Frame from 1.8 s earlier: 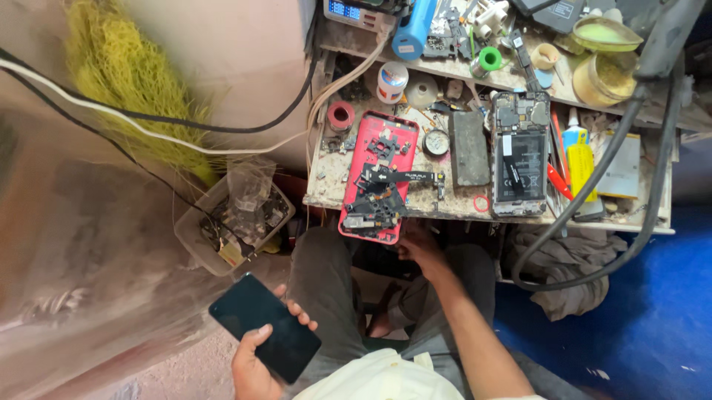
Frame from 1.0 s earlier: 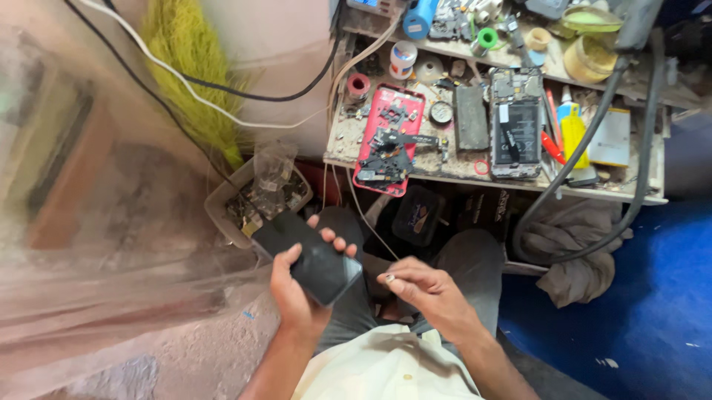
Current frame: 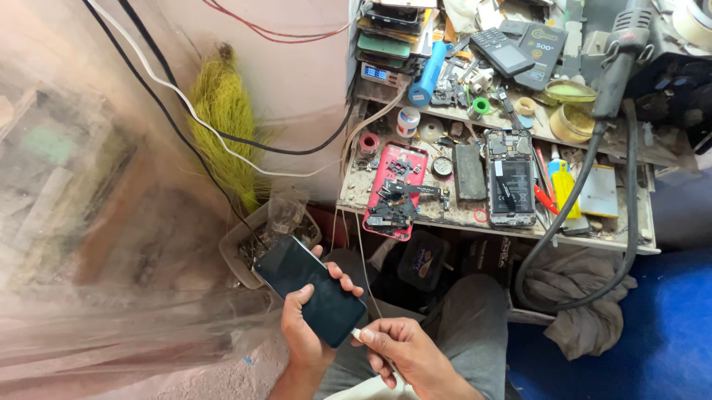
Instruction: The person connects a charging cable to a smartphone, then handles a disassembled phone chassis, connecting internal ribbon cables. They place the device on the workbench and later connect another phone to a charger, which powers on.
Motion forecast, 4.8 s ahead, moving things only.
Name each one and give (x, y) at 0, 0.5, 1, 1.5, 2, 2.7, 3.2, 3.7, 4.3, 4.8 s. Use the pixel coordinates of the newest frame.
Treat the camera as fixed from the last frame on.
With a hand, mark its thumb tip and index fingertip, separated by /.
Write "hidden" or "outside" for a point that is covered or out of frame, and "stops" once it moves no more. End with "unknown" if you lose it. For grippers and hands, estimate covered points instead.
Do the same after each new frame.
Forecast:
black smartphone: (310, 291) (310, 290) (311, 288) (314, 286) (318, 287) (316, 287) (315, 287) (316, 287) (310, 286) (324, 299)
white charging cable: (358, 334) (357, 337) (356, 338) (357, 340) (359, 345) (353, 347) (352, 347) (352, 348) (342, 349) (350, 362)
left hand: (306, 289)/(318, 249) (309, 292)/(320, 249) (307, 286)/(323, 246) (268, 273)/(329, 241) (266, 275)/(335, 243) (266, 275)/(334, 243) (264, 277)/(334, 244) (264, 277)/(334, 244) (260, 273)/(331, 244) (279, 283)/(343, 262)
right hand: (366, 331)/(357, 347) (363, 333)/(354, 349) (362, 335)/(353, 348) (364, 334)/(356, 343) (372, 324)/(363, 341) (371, 325)/(360, 339) (371, 324)/(358, 335) (371, 326)/(359, 336) (450, 326)/(450, 317) (473, 334)/(476, 341)

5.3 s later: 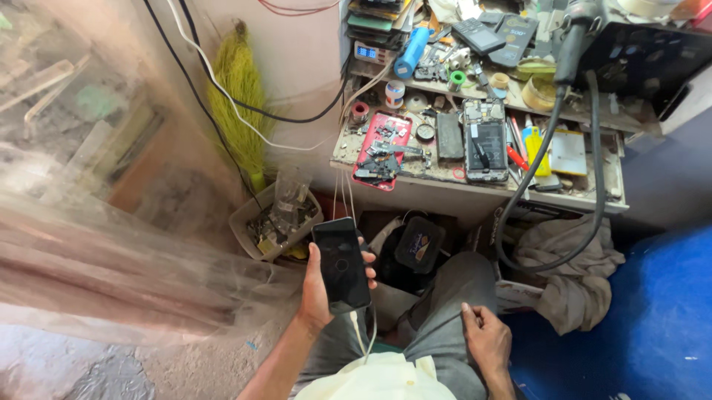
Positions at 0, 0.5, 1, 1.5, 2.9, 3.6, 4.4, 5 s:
white charging cable: (354, 318) (351, 315) (346, 311) (349, 310) (352, 301) stops

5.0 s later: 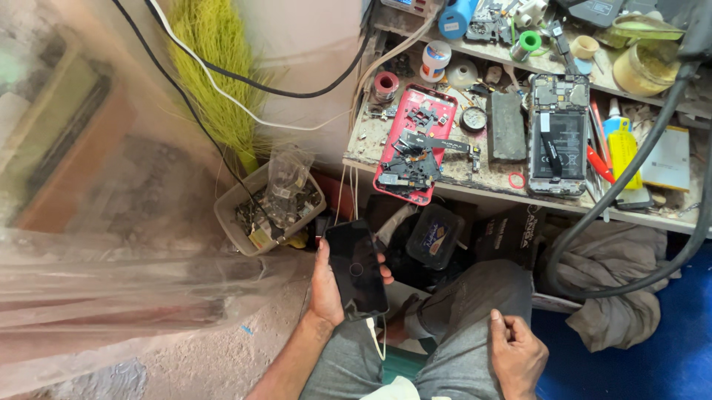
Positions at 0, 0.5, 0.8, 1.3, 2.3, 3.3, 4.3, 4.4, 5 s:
black smartphone: (356, 269) (356, 270) (357, 271) (356, 272) (358, 272) (356, 271) (313, 218) (299, 203) (290, 197)
white charging cable: (370, 326) (371, 328) (370, 328) (369, 328) (372, 329) (370, 328) (355, 256) (338, 232) (323, 212)
left hand: (319, 240)/(371, 242) (319, 240)/(371, 246) (319, 241)/(370, 247) (319, 240)/(371, 245) (321, 240)/(371, 244) (319, 240)/(369, 245) (289, 206)/(305, 201) (280, 191)/(295, 186) (287, 193)/(284, 192)

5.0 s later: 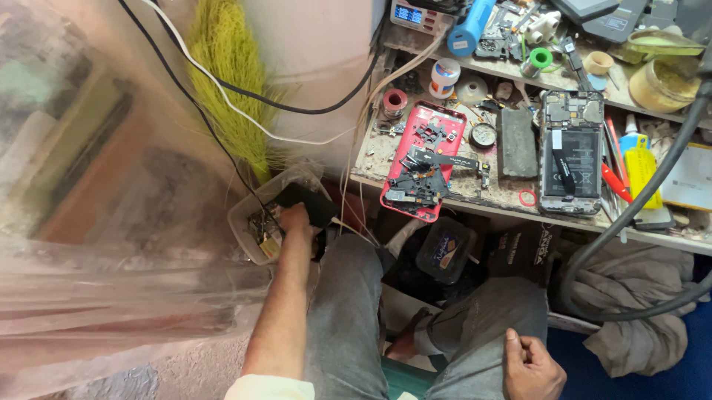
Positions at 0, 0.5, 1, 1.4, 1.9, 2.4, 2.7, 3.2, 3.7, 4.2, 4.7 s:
black smartphone: (305, 206) (298, 210) (299, 207) (295, 206) (278, 201) (294, 214) (292, 213) (291, 234) (333, 284) stops
white charging cable: (337, 221) (321, 223) (324, 223) (319, 219) (295, 229) (299, 242) (296, 243) (278, 289) (314, 347) (321, 347) (323, 349)
left hand: (302, 202)/(299, 201) (294, 210)/(280, 204) (301, 214)/(289, 203) (294, 211)/(288, 202) (268, 210)/(269, 204) (285, 217)/(282, 212) (280, 219)/(279, 220) (275, 238)/(284, 231) (313, 282)/(329, 270) (319, 284)/(331, 270) (319, 284)/(334, 270)
right hand: (510, 332)/(515, 342) (512, 335)/(516, 346) (512, 333)/(517, 345) (511, 334)/(517, 345) (509, 334)/(516, 345) (508, 332)/(514, 342) (506, 330)/(514, 341) (499, 331)/(505, 337) (357, 327)/(357, 285) (364, 316)/(364, 282) (364, 315)/(364, 280)

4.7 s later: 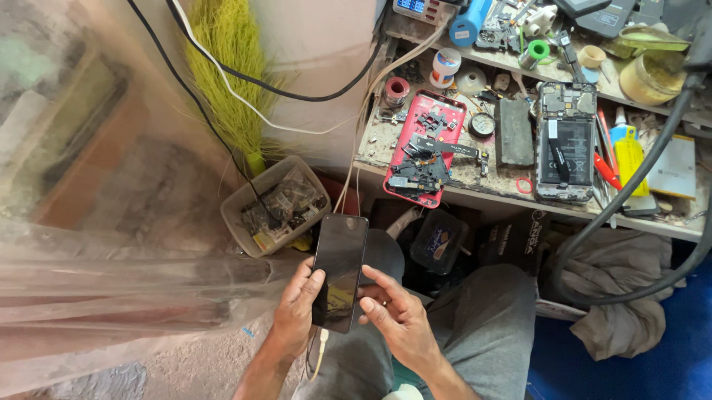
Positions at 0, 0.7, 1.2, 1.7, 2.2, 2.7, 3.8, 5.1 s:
black smartphone: (338, 272) (341, 268) (337, 267) (293, 221) (290, 214) (287, 212) (302, 219) (302, 219)
white charging cable: (324, 337) (330, 331) (327, 331) (302, 252) (291, 243) (287, 245) (299, 250) (299, 250)
open phone chassis with battery: (565, 142) (565, 142) (565, 142) (565, 142) (565, 142) (565, 142) (565, 142) (591, 184)
left hand: (319, 272)/(333, 259) (323, 270)/(331, 256) (319, 268)/(328, 256) (286, 222)/(284, 218) (281, 215)/(284, 216) (281, 219)/(282, 221) (339, 298)/(340, 283) (406, 341)/(411, 329)
right hand: (365, 303)/(364, 269) (363, 303)/(367, 264) (361, 305)/(363, 268) (424, 298)/(421, 274) (453, 307)/(451, 289) (451, 305)/(450, 287) (555, 271)/(560, 254) (631, 218)/(620, 221)

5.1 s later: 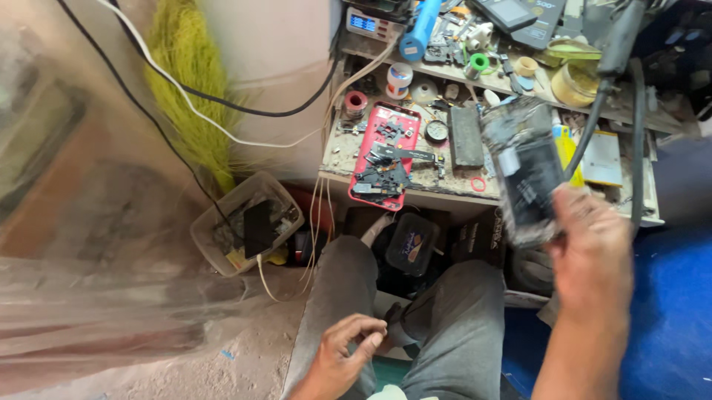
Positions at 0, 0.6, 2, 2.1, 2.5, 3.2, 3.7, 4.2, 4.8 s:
open phone chassis with battery: (526, 172) (364, 309) (373, 284) (376, 273) (370, 274) (369, 302) (362, 307) stops
black ribbon cable: (409, 153) (409, 153) (423, 216) (431, 188) (505, 181) (384, 300) (377, 305) (376, 309) (374, 311)
left hand: (380, 337)/(384, 325) (342, 294)/(353, 285) (349, 261)/(364, 262) (353, 254)/(368, 251) (347, 254)/(361, 246) (351, 294)/(364, 290) (359, 299)/(357, 284) stops
right hand: (562, 200)/(554, 203) (447, 217)/(450, 211) (424, 230)/(419, 221) (426, 220)/(422, 212) (503, 185)/(508, 179) (407, 328)/(414, 309) (398, 332)/(406, 314) (396, 336)/(404, 316) (389, 341)/(399, 322)

